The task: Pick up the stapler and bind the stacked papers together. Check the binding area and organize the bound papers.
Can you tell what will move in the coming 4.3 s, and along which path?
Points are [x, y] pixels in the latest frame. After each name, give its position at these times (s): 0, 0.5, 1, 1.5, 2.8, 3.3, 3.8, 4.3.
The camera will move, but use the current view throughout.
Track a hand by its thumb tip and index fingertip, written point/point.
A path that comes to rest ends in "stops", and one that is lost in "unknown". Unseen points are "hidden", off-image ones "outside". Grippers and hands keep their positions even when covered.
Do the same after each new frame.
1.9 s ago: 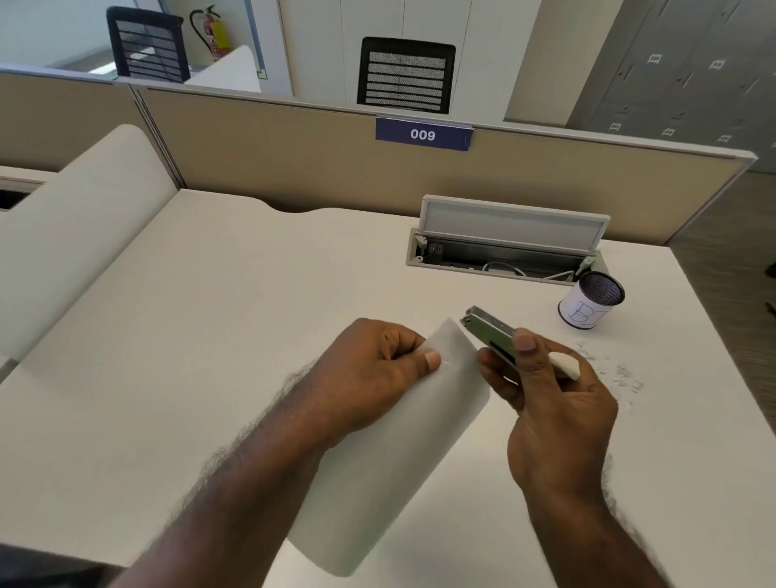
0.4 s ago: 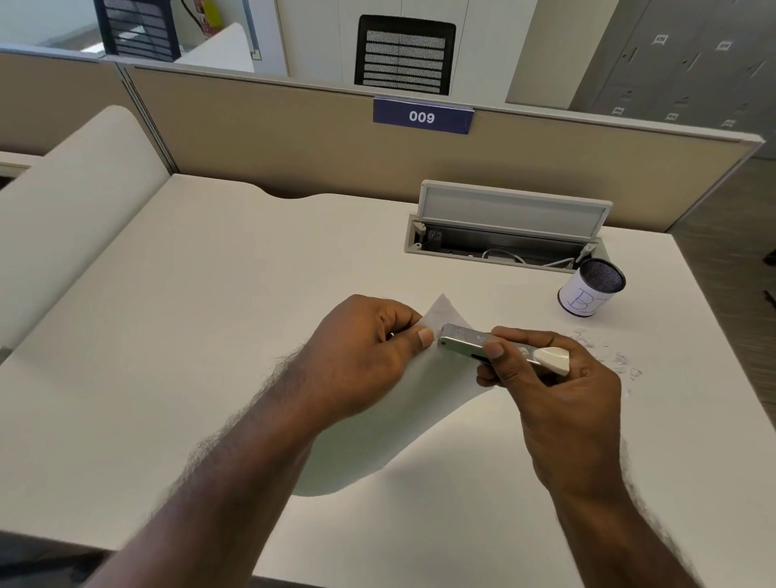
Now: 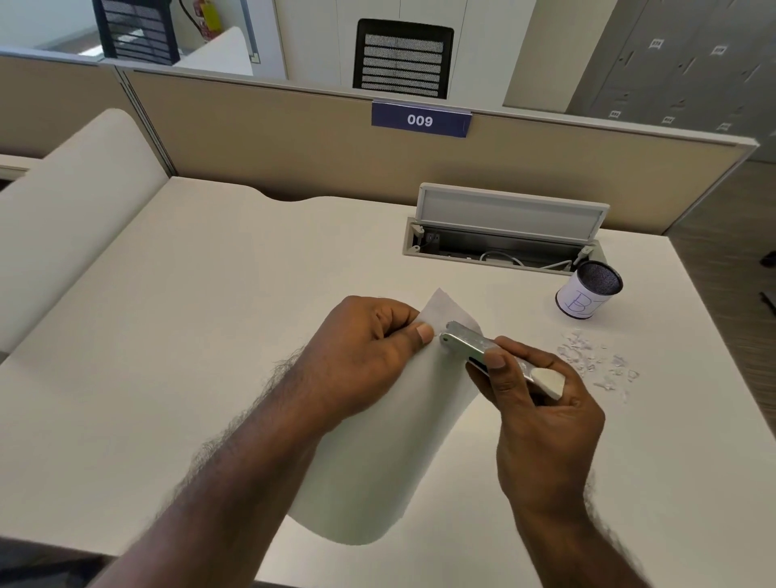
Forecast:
small silver stapler: [501, 360] [502, 352] [522, 346] [534, 334] [454, 342] [467, 340] hidden hidden
stack of printed white papers: [386, 430] [393, 445] [410, 431] [388, 393] [336, 389] [360, 388] [396, 412] [392, 422]
left hand: [427, 326]/[425, 356] [447, 331]/[451, 363] [436, 318]/[451, 338] [414, 307]/[425, 328] [347, 301]/[360, 324] [369, 296]/[383, 310] [417, 302]/[429, 310] [424, 320]/[436, 328]
right hand: [499, 355]/[498, 338] [505, 358]/[504, 341] [532, 343]/[520, 328] [540, 325]/[530, 311] [460, 355]/[453, 336] [480, 282]/[484, 275] [438, 305]/[434, 299] [433, 317]/[438, 324]

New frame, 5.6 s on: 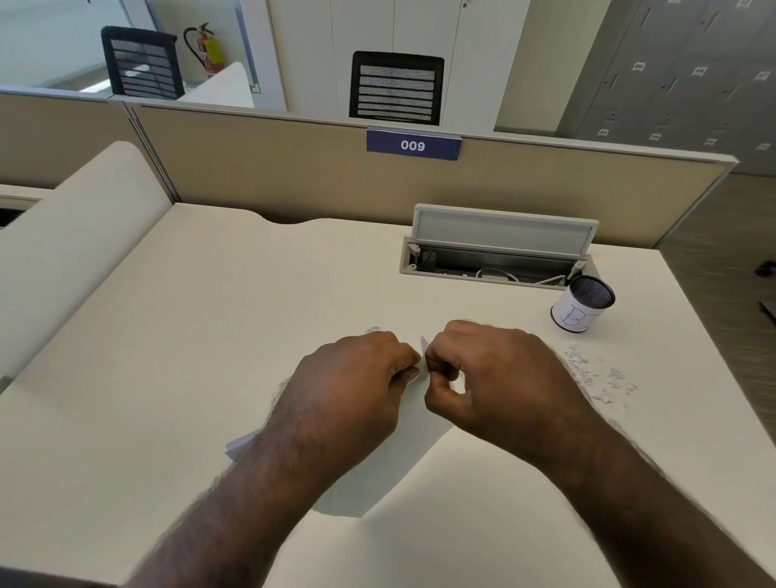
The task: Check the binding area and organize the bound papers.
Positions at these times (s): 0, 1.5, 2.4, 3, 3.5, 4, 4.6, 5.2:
stack of printed white papers: [386, 449] [387, 410] [386, 446] [399, 414] [398, 441] [412, 400] [406, 397] [383, 391]
left hand: [413, 351]/[425, 358] [387, 328]/[402, 328] [405, 337]/[418, 356] [409, 343]/[424, 365] [399, 327]/[411, 357] [413, 352]/[423, 353] [390, 338]/[399, 347] [358, 331]/[367, 341]
right hand: [433, 378]/[436, 382] [406, 334]/[406, 331] [412, 347]/[426, 358] [417, 353]/[427, 359] [416, 351]/[420, 348] [424, 353]/[428, 363] [467, 343]/[463, 356] [591, 390]/[580, 401]

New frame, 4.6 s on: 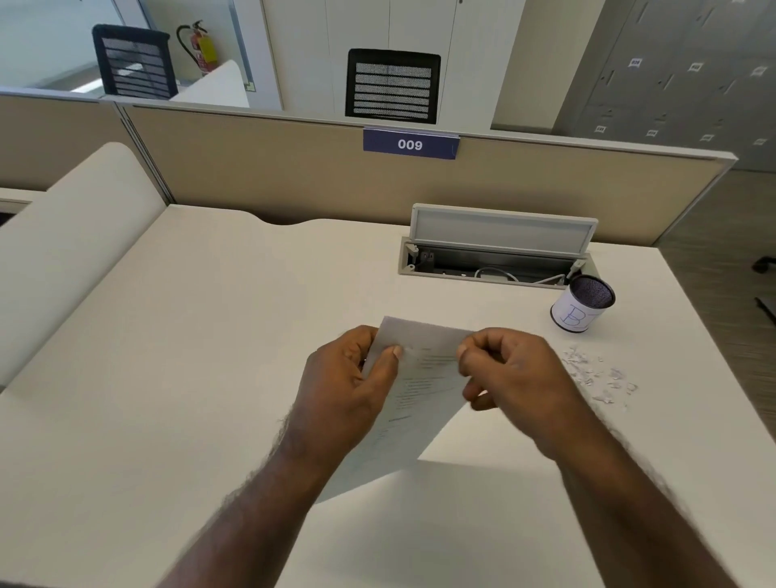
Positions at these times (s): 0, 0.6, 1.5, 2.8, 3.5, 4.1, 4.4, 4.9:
small silver stapler: hidden [472, 364] hidden hidden [453, 360] [478, 342] [497, 328] [490, 338]
stack of printed white papers: [406, 406] [382, 400] [404, 367] [412, 360] [354, 421] [361, 422] [369, 417] [392, 428]
left hand: [389, 345]/[398, 355] [356, 339]/[366, 348] [340, 306]/[352, 296] [343, 351]/[360, 346] [291, 382]/[306, 395] [297, 384]/[315, 391] [310, 374]/[327, 384] [337, 374]/[349, 390]
right hand: [468, 350]/[464, 363] [591, 392]/[581, 402] [466, 363]/[453, 359] [464, 364]/[464, 378] [456, 377]/[458, 349] [472, 348]/[475, 329] [507, 323]/[507, 325] [485, 336]/[456, 327]

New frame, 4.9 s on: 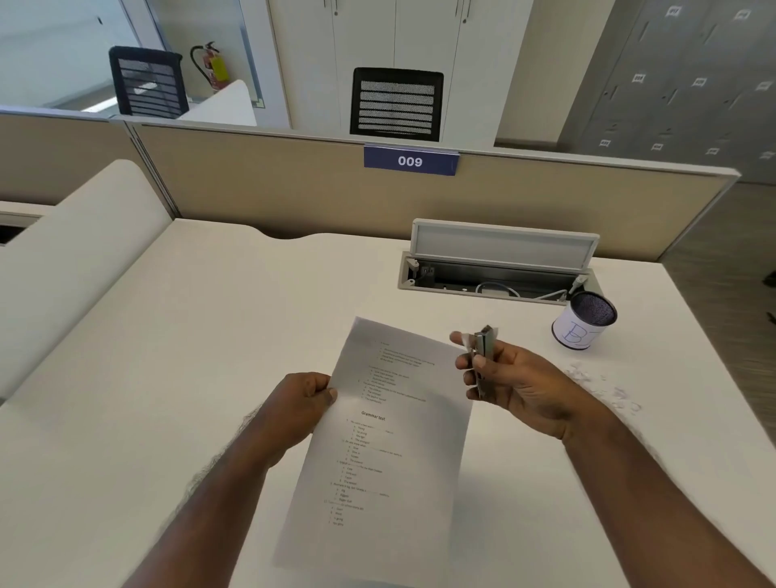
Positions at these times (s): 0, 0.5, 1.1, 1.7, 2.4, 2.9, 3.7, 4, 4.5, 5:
small silver stapler: [481, 360] [437, 325] [441, 333] [440, 334] [423, 352] [411, 349] [418, 310] [463, 351] [445, 373] [446, 397]
stack of printed white papers: [386, 449] [402, 451] [392, 458] [385, 462] [379, 465] [386, 465] [376, 459] [350, 455] [332, 447] [346, 434]
left hand: [331, 392]/[343, 408] [352, 390]/[361, 408] [350, 393]/[364, 413] [349, 393]/[359, 416] [350, 392]/[364, 410] [357, 393]/[369, 413] [331, 401]/[343, 418] [295, 407]/[308, 424] [269, 409]/[287, 420] [277, 395]/[297, 401]
right hand: [478, 357]/[451, 346] [425, 338]/[424, 318] [429, 354]/[428, 332] [431, 354]/[428, 331] [411, 372]/[411, 353] [394, 358]/[402, 355] [417, 316]/[420, 314] [447, 327]/[467, 337] [438, 368]/[460, 370] [443, 346]/[460, 356]

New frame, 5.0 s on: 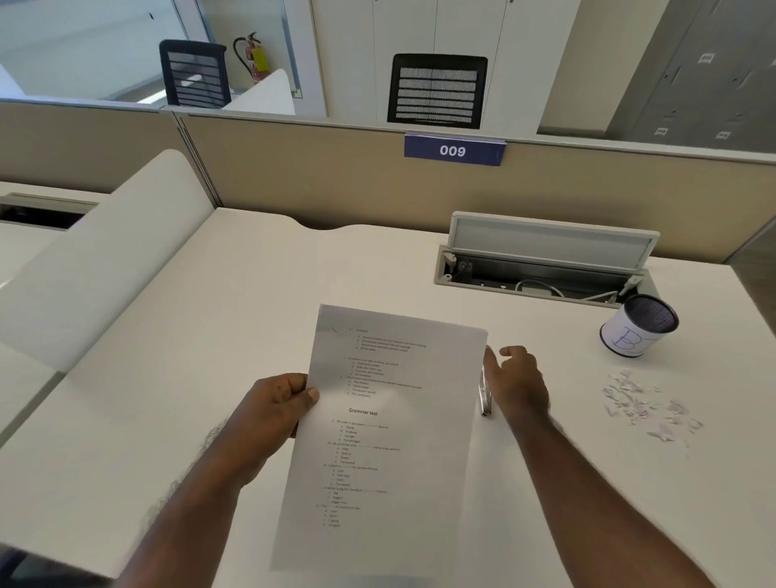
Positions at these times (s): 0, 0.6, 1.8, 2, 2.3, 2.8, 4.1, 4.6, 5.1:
stack of printed white papers: [382, 434] [472, 385] [504, 339] [488, 392] [448, 409] [473, 329] [385, 360] [341, 359] [337, 355]
left hand: [315, 390]/[334, 397] [405, 352]/[389, 315] [502, 286]/[469, 185] [513, 290]/[473, 238] [513, 300]/[480, 245] [554, 432]/[467, 297] [314, 351]/[325, 339] [284, 346]/[300, 336] [286, 341]/[304, 332]
right hand: [483, 347]/[499, 358] [532, 369]/[515, 375] [563, 302]/[543, 302] [576, 318]/[557, 329] [583, 334]/[536, 320] [522, 260]/[519, 268] [435, 357]/[427, 357] [398, 369]/[383, 351] [381, 357]/[376, 347]

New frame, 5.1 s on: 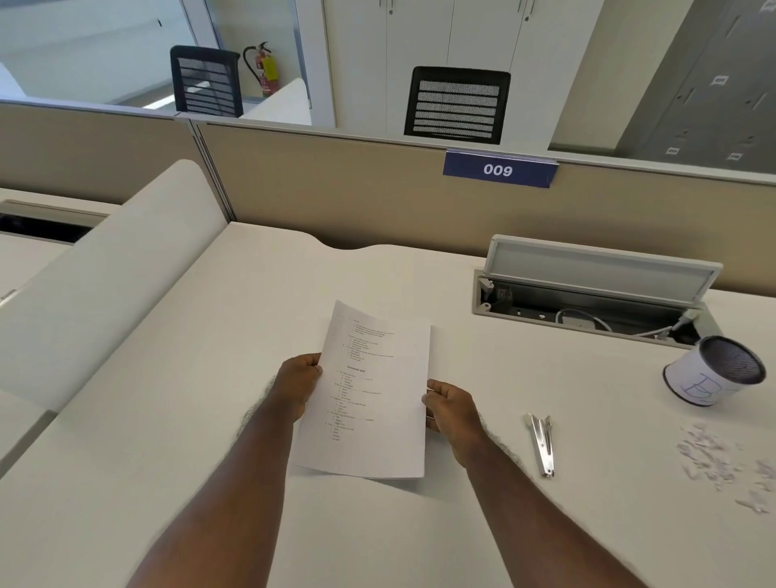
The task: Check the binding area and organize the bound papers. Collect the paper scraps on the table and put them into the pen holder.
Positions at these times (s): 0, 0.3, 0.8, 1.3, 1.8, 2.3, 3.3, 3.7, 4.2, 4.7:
pile of small paper scraps: [724, 468] [724, 468] [724, 468] [724, 468] [724, 468] [724, 468] [719, 468] [707, 462] [710, 461] [731, 436]
left hand: [313, 379]/[333, 368] [309, 384]/[330, 376] [313, 391]/[314, 371] [396, 461]/[377, 413] [519, 492]/[485, 436] [635, 492]/[606, 433] [718, 464]/[714, 453] [722, 494]/[703, 417] [719, 464]/[707, 458] [739, 432]/[737, 435]
right hand: [426, 403]/[417, 389] [430, 408]/[423, 408] [444, 424]/[437, 416] [494, 495]/[509, 440] [605, 512]/[632, 473] [724, 520]/[757, 497] [745, 494]/[750, 447] [722, 499]/[729, 438] [729, 468]/[732, 473] [747, 439]/[743, 447]

